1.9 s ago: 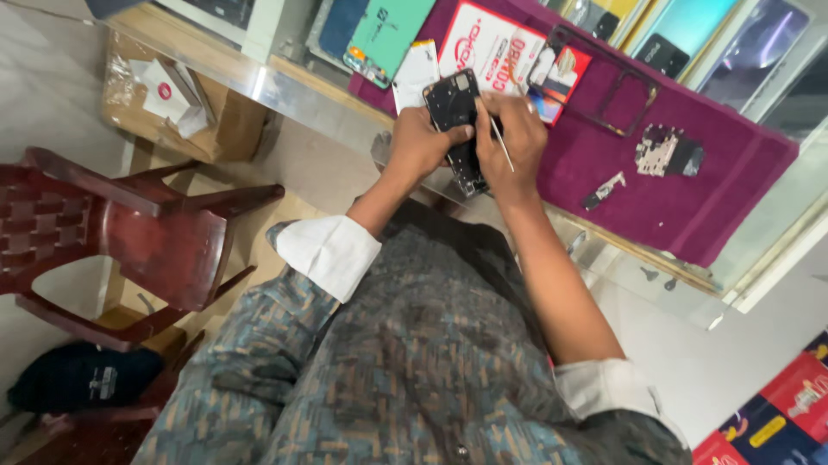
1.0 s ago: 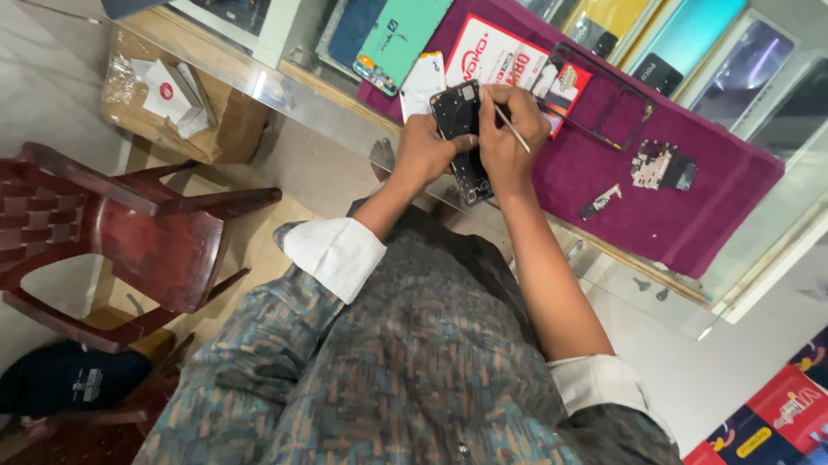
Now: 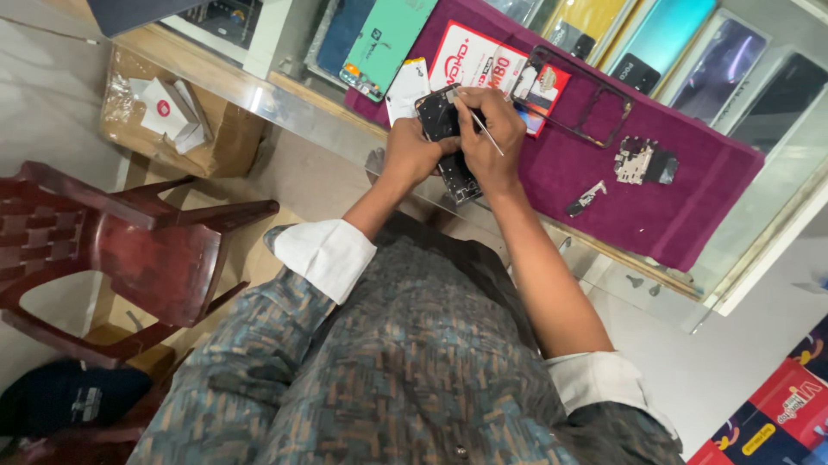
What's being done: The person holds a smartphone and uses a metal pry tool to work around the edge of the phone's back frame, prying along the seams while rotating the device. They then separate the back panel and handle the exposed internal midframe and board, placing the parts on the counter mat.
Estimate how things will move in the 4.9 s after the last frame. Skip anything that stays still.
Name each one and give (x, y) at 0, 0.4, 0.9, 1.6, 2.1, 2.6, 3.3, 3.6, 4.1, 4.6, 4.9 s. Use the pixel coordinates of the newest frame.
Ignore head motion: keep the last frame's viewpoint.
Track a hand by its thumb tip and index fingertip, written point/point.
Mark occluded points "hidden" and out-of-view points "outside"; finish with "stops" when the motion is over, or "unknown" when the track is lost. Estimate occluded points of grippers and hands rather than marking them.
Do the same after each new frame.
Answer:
black smartphone midframe: (450, 142) (447, 138) (452, 190) (477, 193) (474, 237) (427, 431) outside outside outside outside outside
metal tweezers (pry tool): (481, 125) (479, 121) (552, 172) (560, 194) (601, 250) outside outside outside outside outside outside
left hand: (475, 128)/(465, 126) (473, 124)/(460, 122) (475, 178)/(478, 173) (512, 179)/(506, 165) (500, 221)/(513, 194) (450, 432)/(484, 370) outside outside outside outside outside
right hand: (450, 84)/(459, 79) (447, 77)/(455, 75) (522, 147)/(530, 139) (536, 172)/(543, 161) (560, 218)/(570, 208) (552, 436)/(567, 448) outside outside outside outside outside

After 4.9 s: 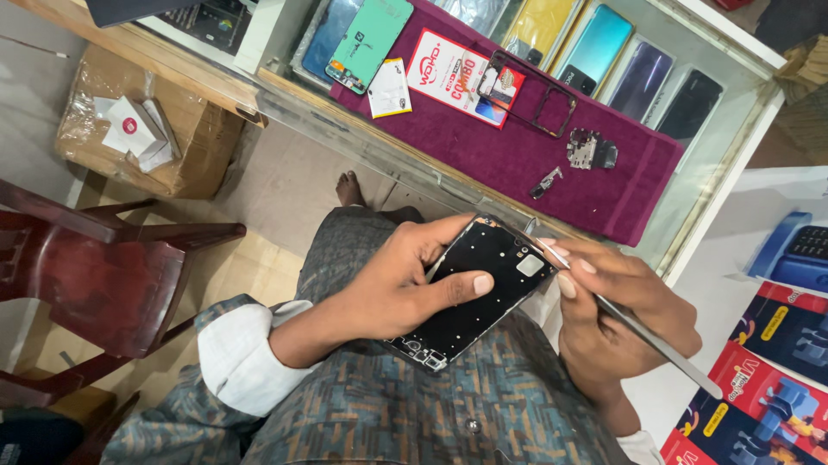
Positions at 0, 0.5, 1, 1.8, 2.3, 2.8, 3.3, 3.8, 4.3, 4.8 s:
black smartphone midframe: (472, 291) (466, 301) (467, 310) (477, 310) (476, 309) (469, 312) (471, 311) (469, 310) (475, 295) (485, 307)
metal tweezers (pry tool): (624, 315) (605, 333) (612, 350) (613, 340) (606, 319) (643, 308) (626, 309) (638, 299) (641, 280) (645, 342)
left hand: (490, 282)/(504, 260) (484, 294)/(499, 268) (484, 305)/(499, 278) (498, 302)/(513, 277) (499, 300)/(510, 278) (488, 298)/(503, 269) (496, 297)/(511, 267) (490, 296)/(510, 260) (499, 280)/(517, 247) (505, 294)/(519, 260)
right hand: (569, 269)/(580, 265) (555, 272)/(568, 275) (557, 280)/(571, 282) (559, 277)/(572, 279) (559, 277)/(576, 275) (613, 265)/(622, 265) (604, 263)/(614, 262) (606, 261)/(612, 249) (605, 242)/(611, 236) (602, 303)/(617, 290)

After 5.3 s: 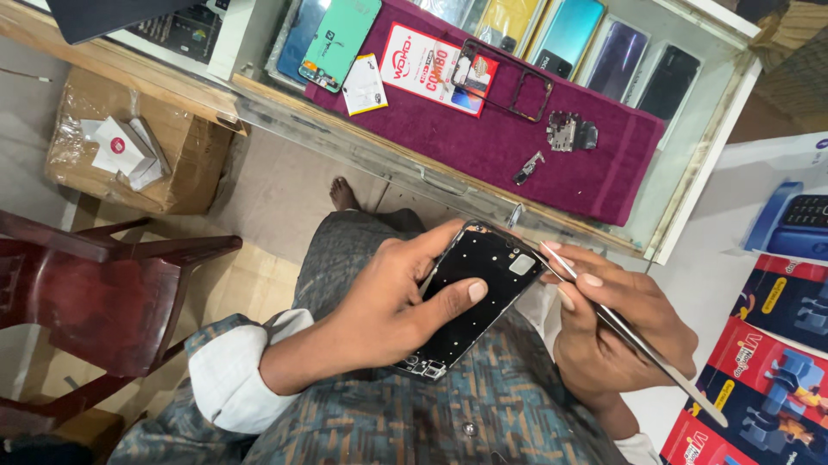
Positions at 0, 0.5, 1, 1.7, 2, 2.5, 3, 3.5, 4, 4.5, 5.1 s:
black smartphone midframe: (463, 300) (471, 313) (477, 317) (479, 306) (476, 303) (474, 293) (461, 271) (408, 253) (411, 240) (407, 251) (404, 247)
metal tweezers (pry tool): (627, 333) (643, 342) (652, 340) (640, 330) (629, 326) (625, 315) (608, 281) (554, 272) (561, 254) (549, 260) (577, 246)
left hand: (483, 286)/(497, 245) (490, 303)/(506, 266) (497, 305)/(513, 273) (502, 293)/(517, 261) (495, 292)/(509, 262) (499, 278)/(508, 257) (491, 250)/(504, 224) (427, 238)/(448, 206) (428, 224)/(448, 200) (425, 236)/(443, 213) (425, 230)/(443, 207)
right hand: (566, 284)/(589, 272) (576, 291)/(597, 280) (585, 288)/(599, 283) (585, 292)/(601, 277) (578, 291)/(597, 277) (576, 273)/(592, 266) (555, 236)/(575, 230) (499, 222)/(525, 212) (494, 201)/(521, 195) (488, 211)/(516, 206) (525, 215)/(551, 208)

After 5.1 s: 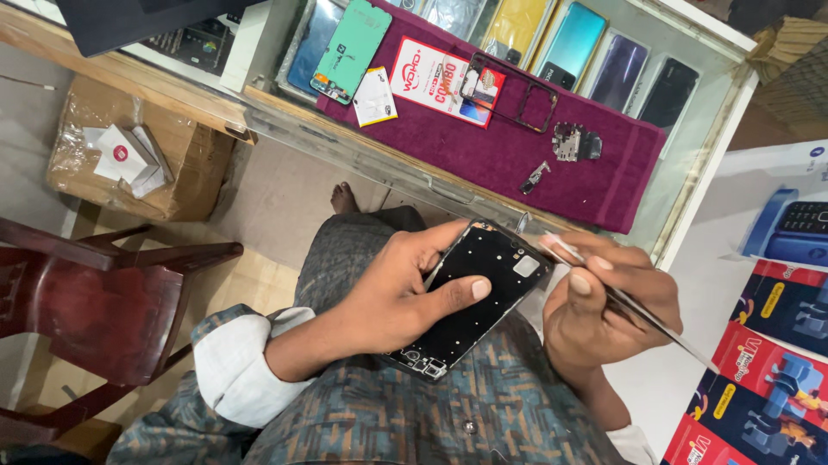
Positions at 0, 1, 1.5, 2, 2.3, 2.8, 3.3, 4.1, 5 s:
black smartphone midframe: (467, 298) (474, 338) (469, 341) (481, 348) (487, 350) (478, 341) (479, 352) (495, 360) (485, 359)
metal tweezers (pry tool): (630, 302) (592, 327) (611, 312) (657, 295) (662, 292) (645, 384) (654, 398) (652, 397) (638, 390)
left hand: (488, 285)/(500, 260) (490, 336)/(524, 229) (489, 339)/(509, 211) (500, 349)/(531, 234) (508, 350)/(543, 266) (498, 332)/(515, 305) (495, 348)/(511, 314) (515, 358)/(530, 325) (507, 353)/(525, 318)
right hand: (581, 272)/(602, 264) (550, 274)/(579, 276) (585, 274)/(609, 264) (636, 267)/(651, 253) (639, 271)/(659, 253) (590, 348)/(608, 324) (585, 346)/(600, 333) (594, 346)/(610, 337) (576, 335)/(589, 326)

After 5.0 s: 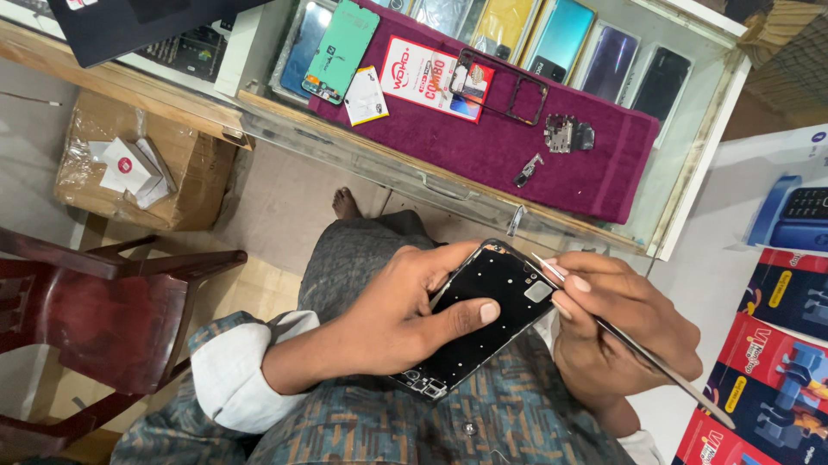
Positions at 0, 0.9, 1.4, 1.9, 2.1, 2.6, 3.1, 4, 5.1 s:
black smartphone midframe: (475, 318) (462, 306) (464, 314) (463, 320) (458, 320) (458, 316) (467, 318) (493, 318) (482, 318)
metal tweezers (pry tool): (626, 337) (608, 308) (612, 320) (610, 321) (598, 330) (597, 306) (608, 324) (633, 310) (622, 311)
left hand: (496, 309)/(514, 278) (483, 297)/(503, 257) (486, 304)/(507, 274) (483, 308)/(504, 271) (479, 309)/(500, 272) (487, 301)/(505, 267) (490, 307)/(508, 274) (523, 303)/(534, 269) (511, 305)/(527, 272)
right hand: (563, 287)/(577, 279) (548, 270)/(563, 260) (553, 281)/(568, 272) (546, 278)/(560, 271) (538, 279)/(553, 273) (541, 273)/(555, 260) (547, 275)/(561, 265) (571, 267)/(585, 258) (560, 267)/(573, 260)

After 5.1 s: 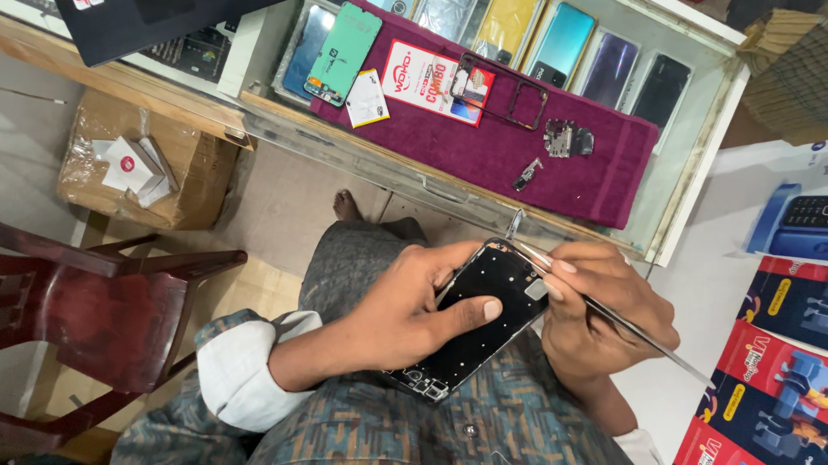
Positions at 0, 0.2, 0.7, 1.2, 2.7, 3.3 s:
black smartphone midframe: (471, 319) (468, 317) (458, 314) (452, 314) (488, 314) (484, 316)
metal tweezers (pry tool): (611, 313) (597, 319) (588, 306) (625, 297) (639, 305) (615, 296)
left hand: (500, 306)/(517, 273) (494, 304)/(512, 272) (489, 296)/(507, 262) (484, 299)/(509, 230) (527, 304)/(535, 182) (514, 306)/(542, 202)
right hand: (550, 268)/(563, 261) (540, 270)/(554, 263) (531, 263)/(545, 254) (574, 246)/(590, 232) (605, 256)/(576, 227) (598, 252)/(562, 202)

